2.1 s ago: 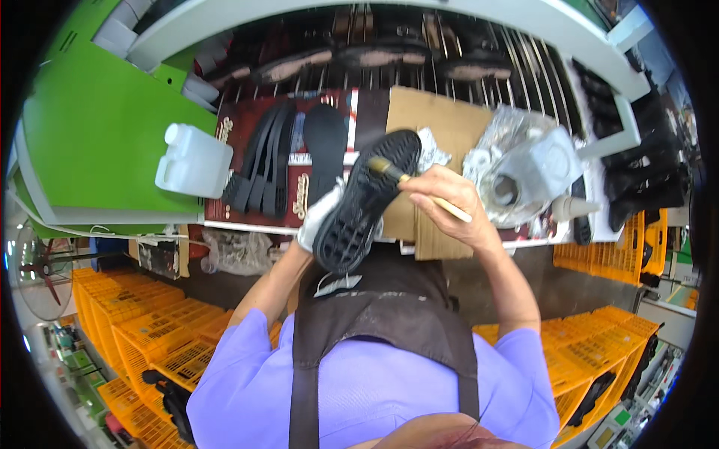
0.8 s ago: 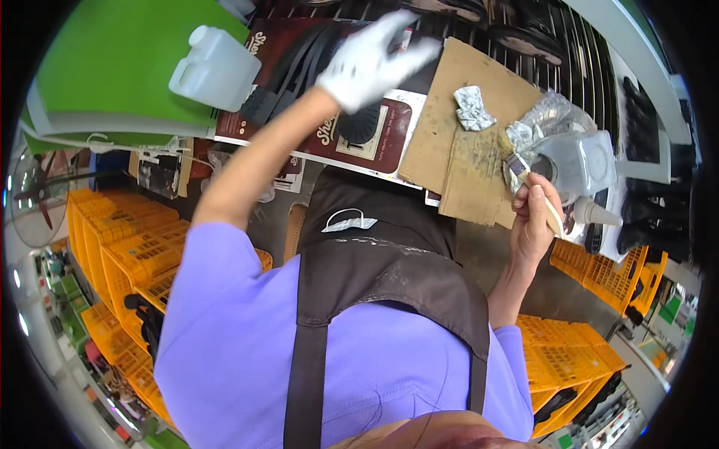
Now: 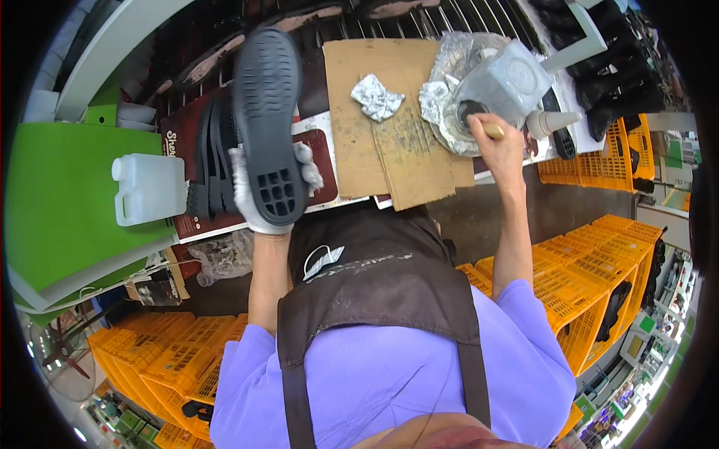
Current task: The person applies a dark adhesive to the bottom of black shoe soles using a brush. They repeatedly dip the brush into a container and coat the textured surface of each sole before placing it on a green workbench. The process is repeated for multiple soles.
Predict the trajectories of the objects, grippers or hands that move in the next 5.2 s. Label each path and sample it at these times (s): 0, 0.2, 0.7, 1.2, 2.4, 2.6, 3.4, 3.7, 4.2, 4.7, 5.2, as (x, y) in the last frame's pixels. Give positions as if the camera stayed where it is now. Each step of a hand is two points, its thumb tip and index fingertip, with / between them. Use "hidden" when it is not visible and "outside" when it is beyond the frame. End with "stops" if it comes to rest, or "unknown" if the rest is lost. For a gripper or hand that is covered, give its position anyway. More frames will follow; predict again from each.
wooden-handled glue brush: (485, 126) (496, 128) (509, 149) (509, 155) (379, 163) (416, 140) (363, 167) (350, 176) (376, 117) (392, 113) (365, 151)
black shoe sole: (271, 127) (313, 122) (346, 125) (349, 119) (334, 150) (331, 151) (340, 153) (344, 154) (362, 154) (351, 157) (330, 147)
left hand: (236, 157)/(289, 133) (274, 142)/(331, 133) (303, 141)/(355, 130) (318, 136)/(364, 122) (384, 158)/(349, 113) (391, 153)/(361, 113) (349, 153)/(355, 164) (364, 168)/(361, 176) (387, 206)/(387, 179) (315, 160)/(360, 156) (293, 139)/(330, 131)
right hand: (473, 119)/(477, 119) (487, 121)/(485, 122) (499, 139)/(495, 139) (499, 157)/(494, 144) (378, 157)/(369, 154) (415, 133)/(405, 131) (359, 161)/(351, 159) (341, 171)/(333, 169) (370, 114)/(360, 110) (384, 107)/(376, 105) (356, 151)/(349, 147)

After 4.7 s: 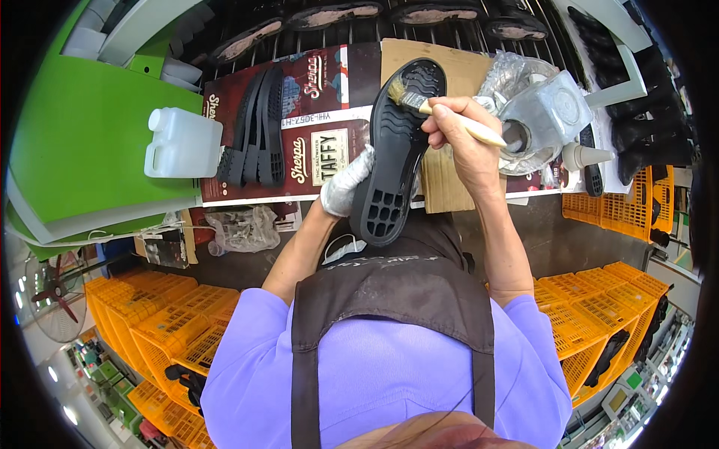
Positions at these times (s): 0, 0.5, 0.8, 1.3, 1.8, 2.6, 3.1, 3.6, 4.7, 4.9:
wooden-handled glue brush: (446, 117) (414, 147) (400, 161) (400, 173) (393, 172) (465, 112) (400, 150) (341, 175) (369, 202) (383, 140)
black shoe sole: (397, 152) (378, 138) (364, 130) (365, 136) (378, 166) (333, 112) (336, 158) (350, 154) (340, 147) (348, 157)
left hand: (363, 147)/(404, 153) (343, 123)/(380, 123) (334, 114)/(370, 108) (337, 111)/(371, 107) (370, 150)/(389, 146) (357, 132)/(358, 99) (383, 145)/(365, 107) (379, 160)/(383, 144) (302, 139)/(347, 133) (310, 147)/(355, 145)
right hand: (440, 109)/(431, 106) (406, 145)/(399, 141) (391, 158)/(384, 155) (388, 171)/(383, 169) (391, 179)/(383, 175) (478, 119)/(462, 111) (394, 140)/(387, 140) (328, 172)/(324, 173) (377, 209)/(355, 203) (386, 154)/(367, 142)

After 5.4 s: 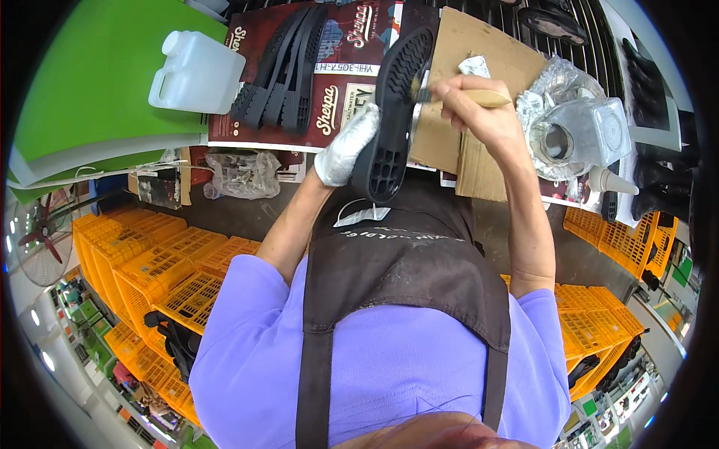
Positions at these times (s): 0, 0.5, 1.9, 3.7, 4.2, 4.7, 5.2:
wooden-handled glue brush: (458, 95) (419, 167) (435, 147) (580, 139) (555, 146) (531, 139) (528, 139)
left hand: (371, 110)/(405, 112) (340, 95)/(386, 93) (337, 85)/(396, 100) unknown
right hand: (444, 89)/(439, 96) (415, 169)/(401, 159) (439, 159)/(420, 154) (587, 143)/(579, 130) (564, 148)/(550, 133) (542, 139)/(524, 125) (535, 136)/(520, 124)

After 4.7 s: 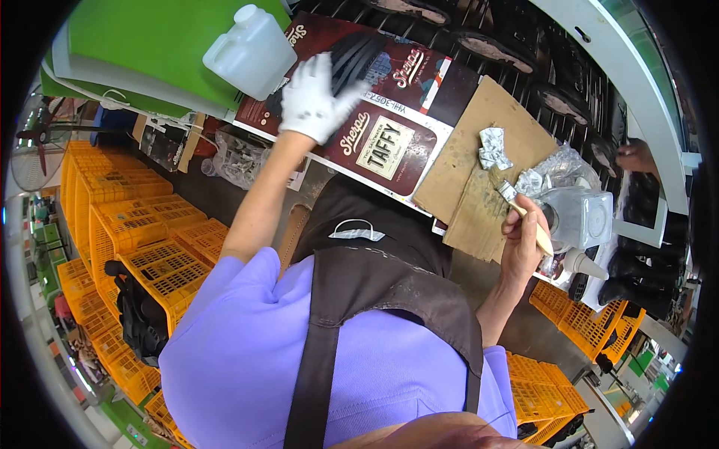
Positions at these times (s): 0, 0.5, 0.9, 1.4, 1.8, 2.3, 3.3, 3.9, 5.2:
wooden-handled glue brush: (522, 211) (520, 211) (564, 249) (553, 237) (553, 260) (553, 256) (501, 205) (525, 197) (495, 175)
black shoe sole: (320, 62) (317, 69) (322, 33) (412, 83) (477, 163) (487, 170) (457, 164) (447, 163) (461, 170)
left hand: (360, 84)/(326, 54) (317, 76)/(310, 58) (316, 52)/(301, 29) (352, 53)/(405, 73) (431, 122)/(467, 157) (447, 138)/(475, 167) (485, 200)/(481, 134) (477, 195)/(486, 152) (464, 226)/(469, 207)
right hand: (532, 213)/(520, 198) (527, 209)/(517, 197) (564, 238)/(562, 235) (550, 225)/(547, 230) (555, 247)/(549, 249) (546, 259)/(547, 251) (507, 208)/(506, 197) (532, 197)/(526, 191) (497, 171)/(488, 166)

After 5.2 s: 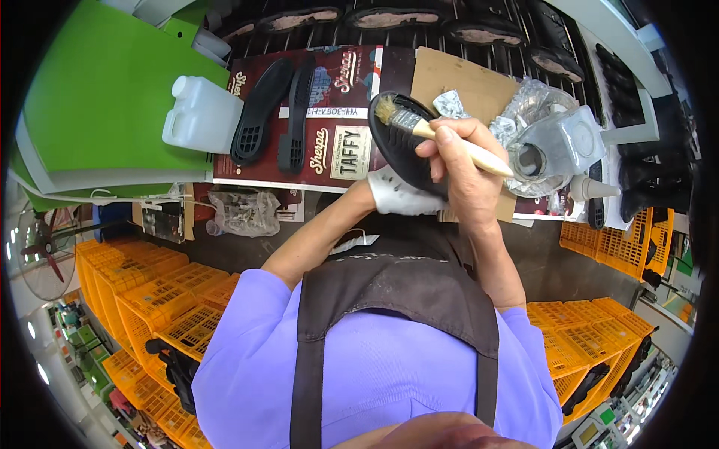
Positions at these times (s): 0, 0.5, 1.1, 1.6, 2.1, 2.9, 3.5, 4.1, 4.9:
wooden-handled glue brush: (443, 137) (479, 108) (442, 145) (416, 163) (421, 172) (415, 177) (482, 133) (415, 151) (377, 154)
black shoe sole: (413, 146) (423, 156) (402, 145) (382, 124) (382, 141) (394, 184) (354, 121) (357, 150) (368, 161)
left hand: (446, 197)/(444, 178) (412, 181)/(430, 169) (364, 129)/(408, 138) (355, 104)/(392, 107) (366, 110)/(394, 108) (386, 163)/(406, 169) (371, 132)/(382, 109) (414, 143)/(410, 127) (414, 185)/(412, 171)
right hand: (442, 132)/(433, 132) (480, 99)/(468, 100) (441, 140)/(432, 136) (410, 161)/(406, 156) (420, 167)/(411, 164) (430, 186)/(417, 175) (500, 140)/(487, 131) (411, 146)/(406, 143) (367, 152)/(365, 156)

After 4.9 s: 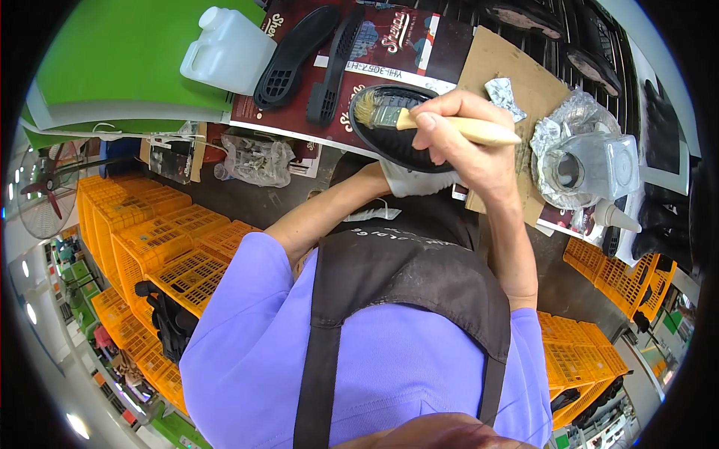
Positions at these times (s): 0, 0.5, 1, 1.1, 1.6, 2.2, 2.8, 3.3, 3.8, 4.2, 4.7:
wooden-handled glue brush: (434, 123) (497, 107) (438, 180) (449, 156) (459, 154) (447, 178) (502, 79) (458, 128) (487, 111) (423, 177) (481, 113)
black shoe sole: (410, 129) (425, 115) (412, 114) (418, 120) (410, 119) (415, 117) (423, 126) (401, 135) (402, 137) (403, 126) (406, 132)
left hand: (454, 166)/(455, 151) (415, 136)/(439, 134) (375, 77)/(426, 97) (378, 83)/(429, 103) (388, 99)/(425, 109) (393, 97)/(423, 104) (408, 136)/(414, 110) (363, 96)/(419, 121) (365, 97)/(418, 123) (373, 91)/(418, 101) (381, 102)/(422, 115)
right hand: (424, 118)/(418, 123) (492, 107)/(485, 103) (438, 192)/(428, 177) (454, 169)/(442, 155) (458, 160)/(450, 147) (446, 176)/(434, 174) (498, 73)/(489, 75) (458, 146)/(446, 131) (482, 120)/(477, 105) (420, 192)/(415, 174) (469, 119)/(467, 107)

